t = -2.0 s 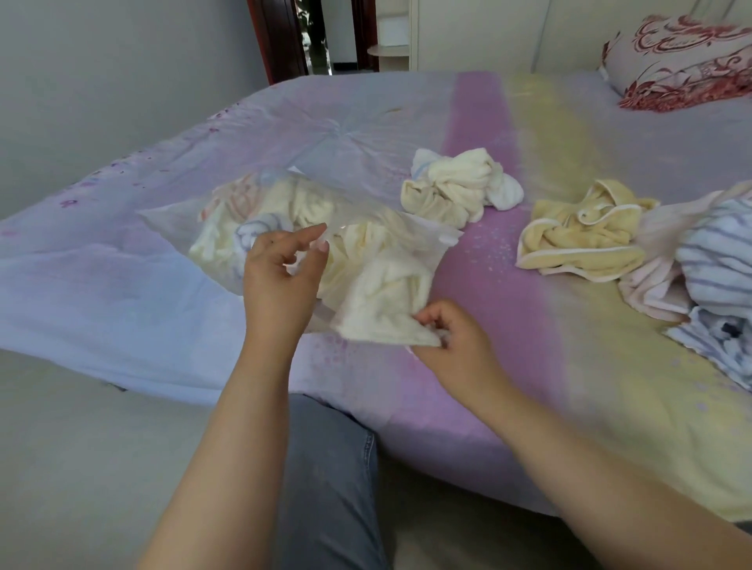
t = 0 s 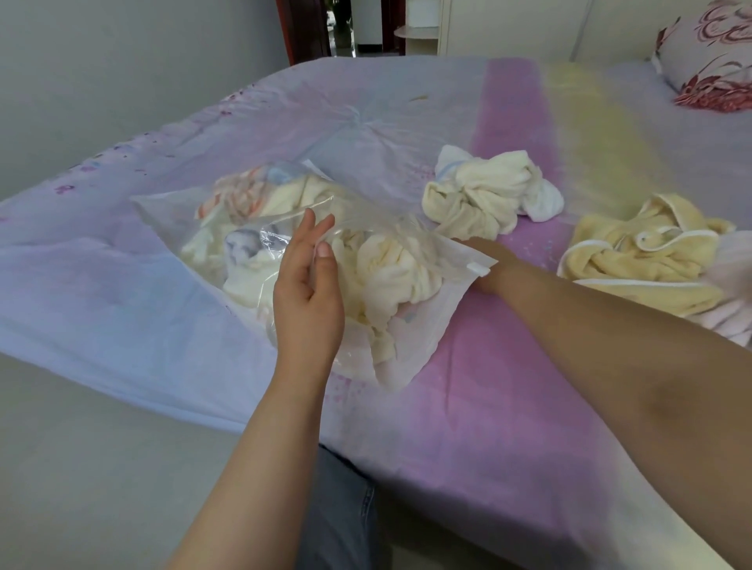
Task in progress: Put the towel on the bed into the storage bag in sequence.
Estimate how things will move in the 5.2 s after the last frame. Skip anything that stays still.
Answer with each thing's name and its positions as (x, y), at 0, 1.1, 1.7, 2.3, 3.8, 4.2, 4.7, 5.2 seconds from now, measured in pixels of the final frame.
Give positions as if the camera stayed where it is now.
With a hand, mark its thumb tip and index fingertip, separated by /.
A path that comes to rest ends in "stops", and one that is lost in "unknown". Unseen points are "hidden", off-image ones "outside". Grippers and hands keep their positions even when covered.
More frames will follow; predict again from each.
clear plastic storage bag: (317, 268) (315, 280) (315, 290) (302, 290) (313, 289) (326, 288) (317, 237) (311, 216)
cream towel: (479, 196) (499, 314) (486, 326) (401, 249) (304, 213) stops
left hand: (322, 244)/(333, 216) (324, 271)/(338, 241) (335, 271)/(339, 235) (351, 293)/(365, 245) (352, 248)/(377, 208) (380, 253)/(392, 212) (368, 230)/(377, 210) (384, 226)/(393, 210)
right hand: (448, 257)/(446, 260) (535, 279)/(540, 272) (484, 344)/(490, 320) (362, 299)/(391, 272) (323, 271)/(327, 236) (454, 363)/(456, 351) (466, 293)/(445, 280) (477, 225)/(472, 215)

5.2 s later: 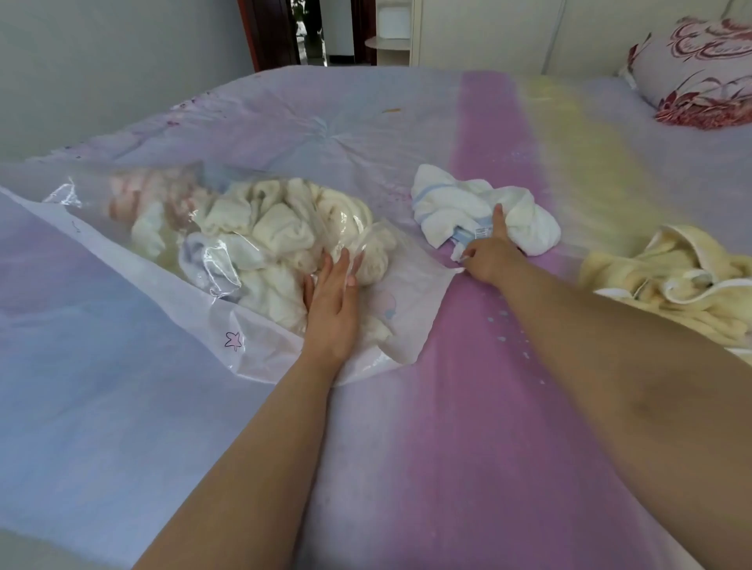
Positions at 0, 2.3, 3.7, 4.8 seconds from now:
clear plastic storage bag: (253, 261) (178, 434) (221, 483) (317, 416)
white towel with blue trim: (482, 215) (453, 423) (306, 312) (235, 310)
yellow towel with white edging: (672, 284) (672, 284) (672, 284) (655, 306)
left hand: (350, 273)/(361, 248) (290, 380)/(325, 295) (175, 463)/(291, 381) (369, 383)/(369, 284)
right hand: (463, 260)/(457, 247) (524, 464)/(504, 402) (227, 367)/(260, 324) (613, 407)/(619, 372)

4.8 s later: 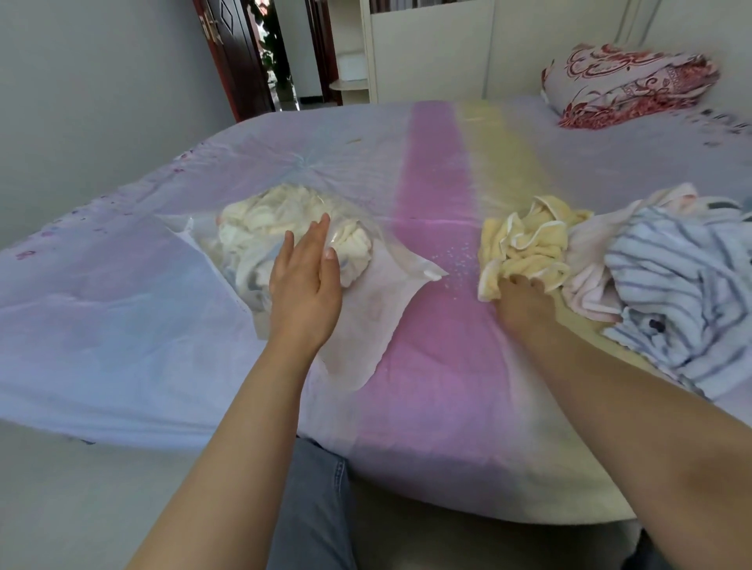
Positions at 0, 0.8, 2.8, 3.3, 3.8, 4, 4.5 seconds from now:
clear plastic storage bag: (308, 268) (306, 267) (284, 271) (290, 266) (285, 271) stops
yellow towel with white edging: (529, 247) (477, 289) hidden (383, 317) (351, 296) (352, 300) (371, 293)
left hand: (325, 246)/(323, 214) (316, 245)/(317, 217) (295, 265)/(307, 221) (298, 250)/(306, 214) (293, 255)/(307, 215) (294, 254)/(306, 214) (319, 263)/(337, 237)
right hand: (492, 301)/(499, 284) (454, 286)/(515, 272) unknown

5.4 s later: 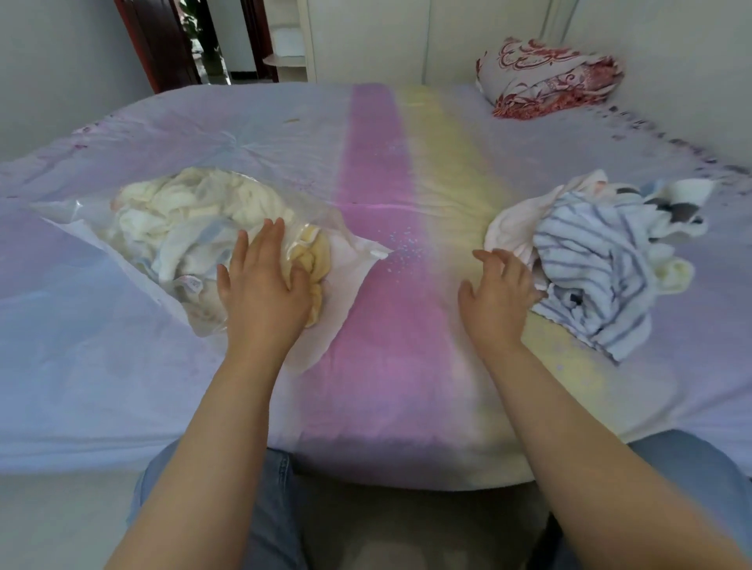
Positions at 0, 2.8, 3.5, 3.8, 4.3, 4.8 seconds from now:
blue striped towel: (593, 268) (226, 214) (237, 212) stops
pale pink towel: (523, 223) (523, 223) (523, 223) (523, 223) (498, 256) (426, 286)
left hand: (291, 266)/(276, 220) (231, 219)/(256, 185) (261, 219)/(275, 184) (291, 227)/(299, 199) (295, 231)/(302, 204) (284, 229)/(292, 202)
right hand: (470, 289)/(480, 256) (232, 250)/(249, 234) (311, 310)/(291, 299) (473, 272)/(480, 259) (417, 305)/(434, 271) (425, 272)/(462, 248)

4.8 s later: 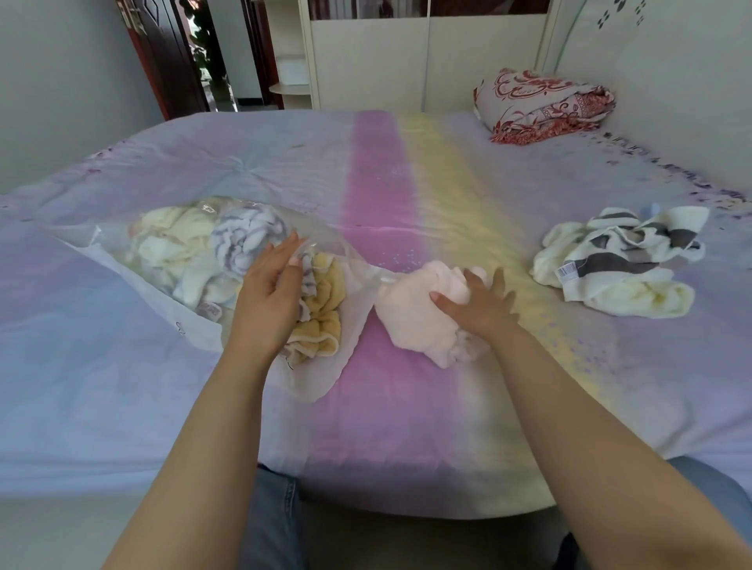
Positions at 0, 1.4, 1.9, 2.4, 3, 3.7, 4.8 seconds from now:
pale pink towel: (429, 310) (264, 350) (239, 325) (218, 304) stops
white towel with dark gray stripes: (629, 247) (629, 247) (629, 247) (629, 247) (629, 247) (646, 239) (505, 223)
small ivory cloth: (557, 250) (557, 250) (557, 250) (557, 250) (557, 250) (557, 250) (413, 308)
crumpled pale cream cloth: (644, 297) (644, 297) (644, 297) (644, 297) (644, 297) (644, 297) (506, 336)
left hand: (293, 256)/(300, 230) (258, 389)/(269, 403) (224, 396)/(234, 427) (213, 391)/(219, 414) (379, 370)/(389, 384) (421, 326)/(408, 288) (324, 297)/(345, 278)
right hand: (427, 295)/(463, 271) (264, 377)/(269, 310) unknown

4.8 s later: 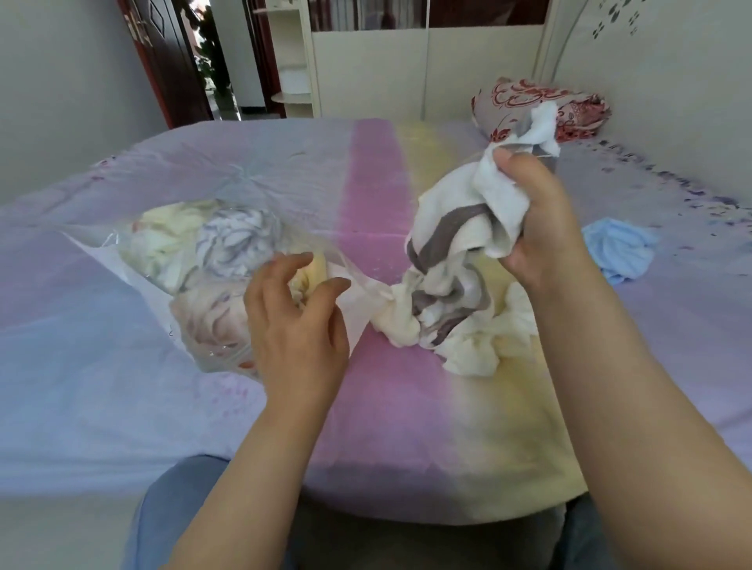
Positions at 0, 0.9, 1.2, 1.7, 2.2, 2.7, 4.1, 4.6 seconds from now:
clear plastic storage bag: (229, 282) (238, 284) (225, 277) (229, 280) (238, 294) (241, 286) (214, 286) (231, 278)
white towel with dark gray stripes: (470, 229) (265, 359) (344, 325) (343, 338) (215, 367) (206, 361) (163, 299) (175, 314)
small ivory cloth: (397, 311) hidden hidden (371, 303) (371, 303) (371, 303) (371, 303) (375, 308)
left hand: (312, 300)/(332, 282) (254, 313)/(258, 248) (243, 305)/(252, 269) (262, 311)/(268, 275) (243, 367)/(157, 349) (272, 405)/(287, 412) (216, 395)/(260, 401) (294, 371)/(313, 364)
right hand: (490, 151)/(489, 158) (334, 349)/(347, 312) (264, 355)/(271, 321) (441, 319)/(439, 306) (294, 392)/(283, 339) (291, 350)/(283, 324) (189, 330)/(195, 274) (370, 302)/(373, 277)

